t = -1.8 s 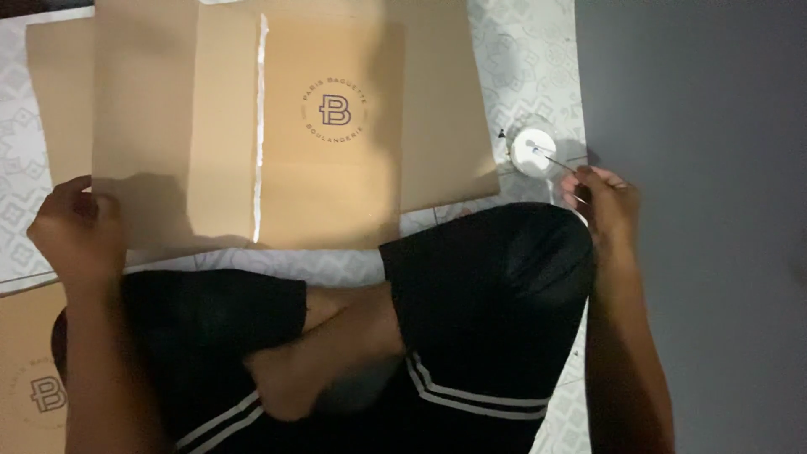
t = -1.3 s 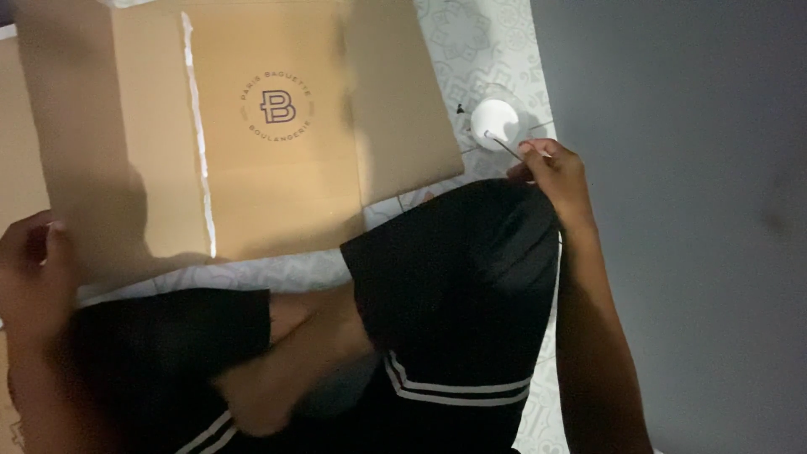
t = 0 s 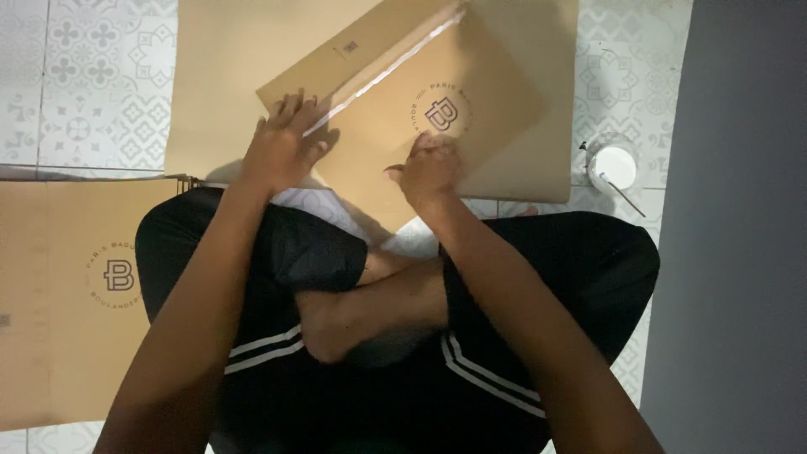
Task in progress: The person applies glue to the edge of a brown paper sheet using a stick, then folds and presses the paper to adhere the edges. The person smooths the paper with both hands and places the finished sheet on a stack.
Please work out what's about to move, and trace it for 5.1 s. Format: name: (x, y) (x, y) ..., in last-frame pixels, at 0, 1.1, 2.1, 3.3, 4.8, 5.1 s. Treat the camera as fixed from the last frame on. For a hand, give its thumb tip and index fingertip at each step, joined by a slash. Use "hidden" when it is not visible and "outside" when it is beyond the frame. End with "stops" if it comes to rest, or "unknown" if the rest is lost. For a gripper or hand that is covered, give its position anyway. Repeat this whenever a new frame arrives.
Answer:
brown paper bag sheet with logo: (403, 111) (382, 140) (383, 140) (385, 129) stops
left hand: (326, 147)/(324, 103) (390, 152)/(371, 102) (344, 111)/(336, 101) (317, 95)/(281, 71) (317, 93)/(284, 69) (327, 92)/(285, 68)
right hand: (389, 170)/(428, 136) (395, 220)/(393, 207) (347, 89)/(351, 47) (376, 81)/(398, 36) (471, 62)/(516, 46) (474, 64)/(511, 41)

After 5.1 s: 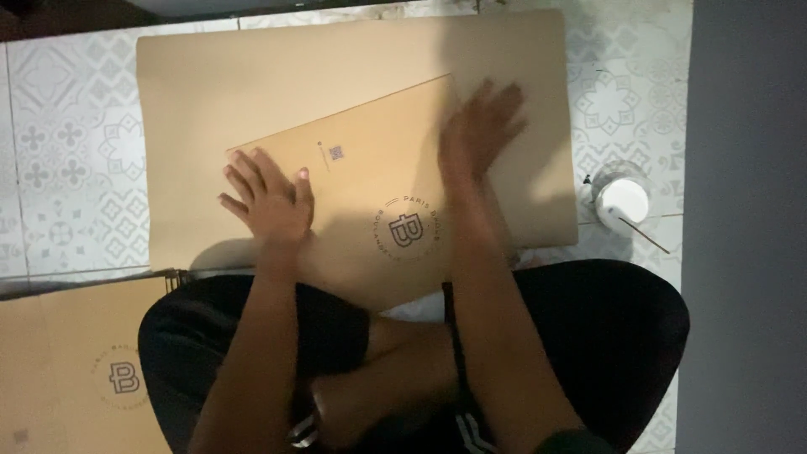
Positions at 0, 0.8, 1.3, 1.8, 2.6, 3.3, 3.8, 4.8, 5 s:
left hand: (301, 173)/(255, 151) (330, 176)/(307, 142) (340, 179)/(308, 142) (341, 177)/(307, 141) (343, 180)/(304, 143) (336, 180)/(298, 147) (367, 188)/(346, 153) (309, 181)/(270, 166) (309, 159)/(277, 128)
right hand: (455, 108)/(493, 80) (397, 144)/(438, 109) (355, 175)/(393, 128) (399, 158)/(453, 131) (354, 185)/(402, 144) (410, 149)/(467, 126) (383, 150)/(406, 112) (319, 180)/(341, 142) (331, 176)/(344, 134)

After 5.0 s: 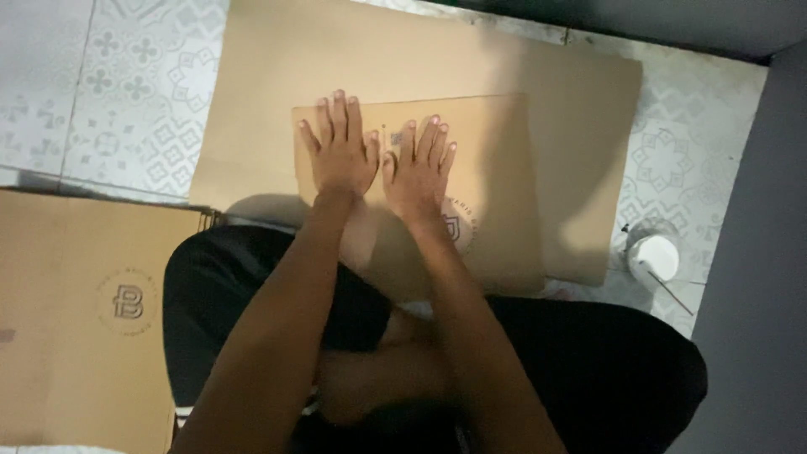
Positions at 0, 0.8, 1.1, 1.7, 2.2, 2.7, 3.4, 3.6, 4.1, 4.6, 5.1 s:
left hand: (373, 135)/(351, 97) (377, 134)/(324, 95) (354, 128)/(310, 96) (354, 133)/(348, 100) (353, 131)/(349, 99) (353, 132)/(348, 101) (357, 129)/(348, 99) (382, 133)/(377, 95) (349, 131)/(310, 99) (389, 150)/(373, 111) (391, 152)/(371, 113)
right hand: (388, 157)/(413, 120) (476, 112)/(516, 88) (478, 111)/(523, 93) (360, 144)/(394, 104) (396, 127)/(428, 98) (447, 119)/(479, 94) (498, 109)/(543, 96) (427, 121)/(459, 85) (407, 130)/(442, 98) (453, 130)/(496, 104) (456, 135)/(489, 106)

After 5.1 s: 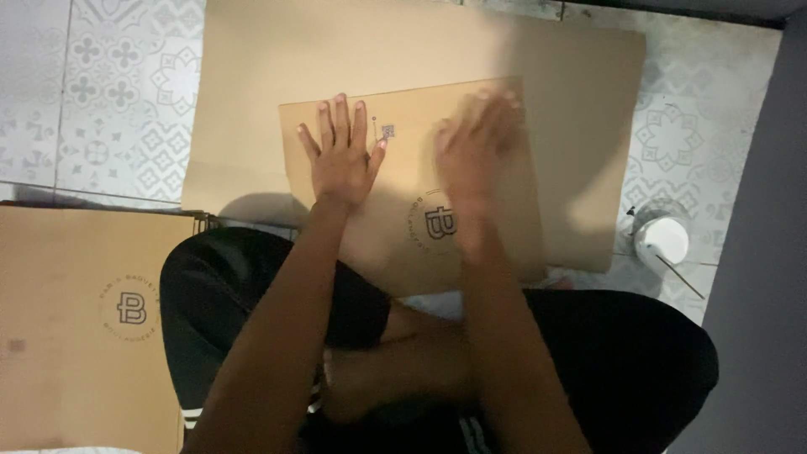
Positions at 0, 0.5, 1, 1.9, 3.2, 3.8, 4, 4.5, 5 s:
brown paper bag sheet with logo: (412, 189) (412, 189) (412, 189) (412, 189) (412, 189) (432, 145) (432, 148) (430, 159) (427, 152)
left hand: (383, 145)/(360, 105) (374, 183)/(329, 146) (298, 170)/(246, 140) (365, 164)/(350, 124) (368, 165)/(354, 124) (343, 201)/(326, 184) (359, 187)/(348, 172) (391, 175)/(393, 149) (389, 170)/(396, 137)
right hand: (449, 124)/(482, 91) (394, 147)/(421, 105) (392, 146)/(420, 107) (362, 157)/(394, 123) (454, 156)/(504, 135) (413, 158)/(427, 118) (411, 169)/(428, 128) (374, 131)/(408, 90) (385, 66)/(438, 33)

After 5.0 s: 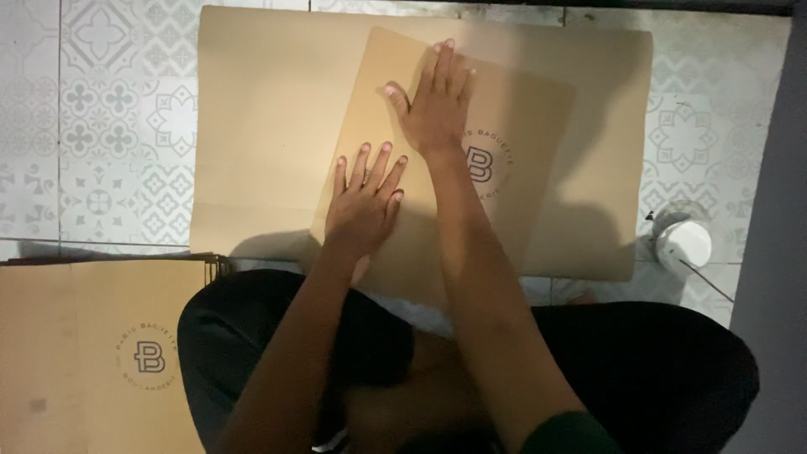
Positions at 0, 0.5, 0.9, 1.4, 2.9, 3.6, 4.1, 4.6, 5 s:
brown paper bag sheet with logo: (439, 174) (439, 174) (439, 174) (439, 174) (439, 174) (437, 152) (428, 167) stops
left hand: (399, 193)/(404, 158) (400, 192)/(402, 157) (399, 191)/(401, 157) (398, 191)/(401, 157) (398, 195)/(401, 159) (394, 171)/(382, 135) (373, 220)/(365, 168) (375, 207)/(367, 198) (367, 204)/(372, 208)
right hand: (387, 86)/(438, 46) (399, 82)/(442, 50) (393, 89)/(429, 53) (398, 73)/(443, 42) (394, 85)/(435, 53) (473, 116)/(470, 108) (409, 176)/(411, 152) (383, 198)/(380, 192) (375, 220)/(377, 216)

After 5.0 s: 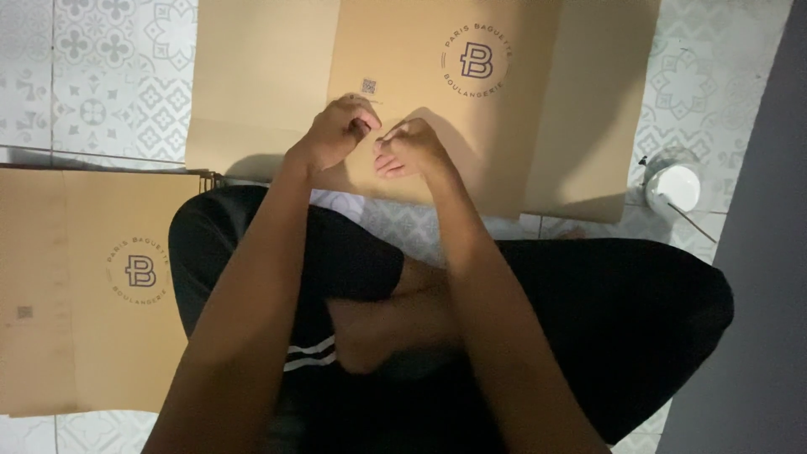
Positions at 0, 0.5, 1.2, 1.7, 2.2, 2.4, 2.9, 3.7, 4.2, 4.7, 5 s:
left hand: (371, 126)/(376, 130) (370, 121)/(377, 126) (374, 131)/(372, 124) (384, 129)/(395, 95) (381, 158)/(391, 125) (382, 166)/(393, 129) (387, 174)/(394, 128) (383, 142)/(378, 106) (406, 134)/(398, 97) (426, 124)/(411, 70) (419, 87)/(406, 65)
right hand: (379, 141)/(380, 142) (378, 164)/(370, 175) (371, 189)/(373, 203) (421, 129)/(427, 147) (410, 140)/(421, 140) (409, 137)/(421, 137) (410, 137)/(420, 137) (413, 146)/(415, 143) (405, 151)/(409, 153) (397, 148)/(417, 135) (403, 153)/(411, 153)

